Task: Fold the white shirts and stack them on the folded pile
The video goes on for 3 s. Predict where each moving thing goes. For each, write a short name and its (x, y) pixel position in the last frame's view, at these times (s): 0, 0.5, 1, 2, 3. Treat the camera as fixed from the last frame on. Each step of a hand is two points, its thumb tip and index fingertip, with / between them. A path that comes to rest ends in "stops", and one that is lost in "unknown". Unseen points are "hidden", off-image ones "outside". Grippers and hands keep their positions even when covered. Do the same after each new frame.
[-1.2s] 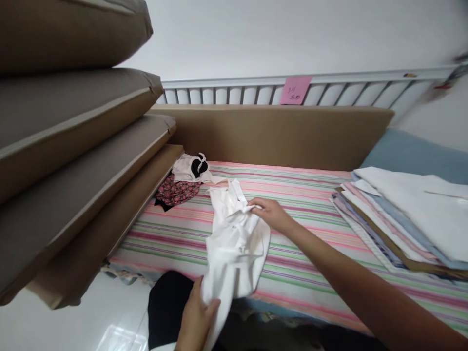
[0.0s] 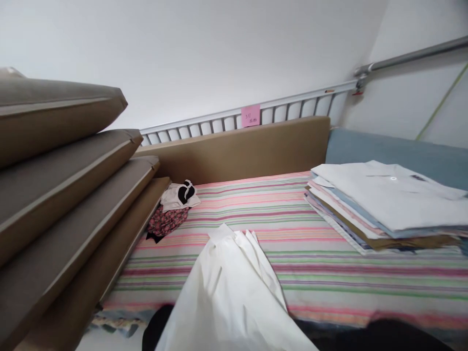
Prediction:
white long-sleeved shirt: hidden hidden (223, 169) (233, 230) (240, 242)

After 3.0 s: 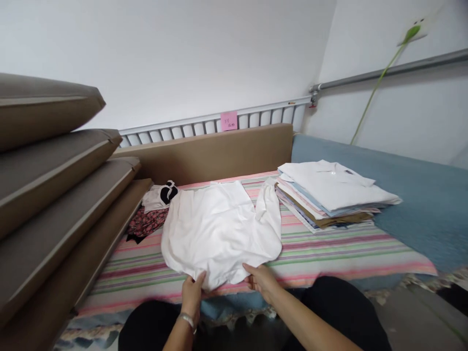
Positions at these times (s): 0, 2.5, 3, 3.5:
white long-sleeved shirt: (218, 232) (219, 239) (221, 229) (220, 223)
right hand: (242, 262)/(246, 265) (284, 206)/(284, 209) (252, 243)/(248, 234) (238, 204)/(240, 199)

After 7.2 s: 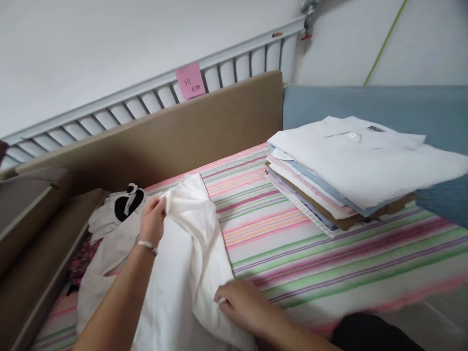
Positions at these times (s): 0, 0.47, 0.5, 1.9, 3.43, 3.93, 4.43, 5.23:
white long-sleeved shirt: (174, 273) hidden hidden hidden (183, 266) (180, 267) (156, 264) (169, 243)
right hand: (223, 303)/(214, 302) (216, 307)/(212, 312) (216, 312)/(211, 317) (211, 319)/(202, 322) unknown

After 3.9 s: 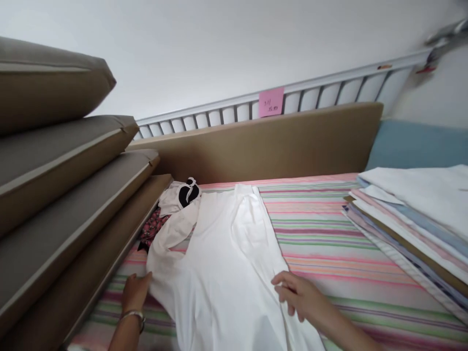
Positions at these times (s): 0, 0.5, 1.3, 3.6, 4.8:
white long-sleeved shirt: (228, 268) (216, 255) (233, 241) (250, 266) (247, 290)
left hand: (151, 270)/(143, 272) (161, 259)/(163, 256) (224, 247)/(229, 251) unknown
right hand: (275, 290)/(271, 288) (201, 212)/(205, 212) (224, 194)/(224, 195) (259, 167)/(256, 163) (324, 334)/(323, 341)

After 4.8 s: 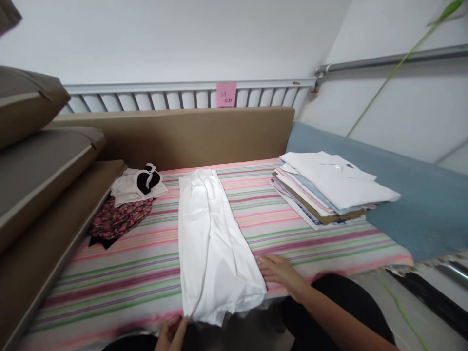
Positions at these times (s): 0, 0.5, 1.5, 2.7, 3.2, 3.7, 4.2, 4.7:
white long-sleeved shirt: (211, 249) (214, 251) (221, 256) (216, 252) (215, 243) (213, 228) (209, 225) (210, 220)
right hand: (258, 255)/(257, 260) (253, 277)/(250, 274) (276, 302)/(274, 297) (213, 258)/(215, 258) (215, 252)/(209, 245) (230, 195)/(229, 194) (211, 176)/(213, 178) unknown

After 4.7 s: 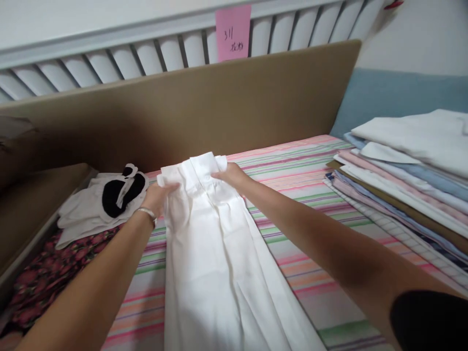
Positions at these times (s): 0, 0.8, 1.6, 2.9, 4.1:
white long-sleeved shirt: (219, 268) (235, 341) outside outside (229, 335)
left hand: (182, 185)/(177, 183) (166, 315)/(185, 303) unknown

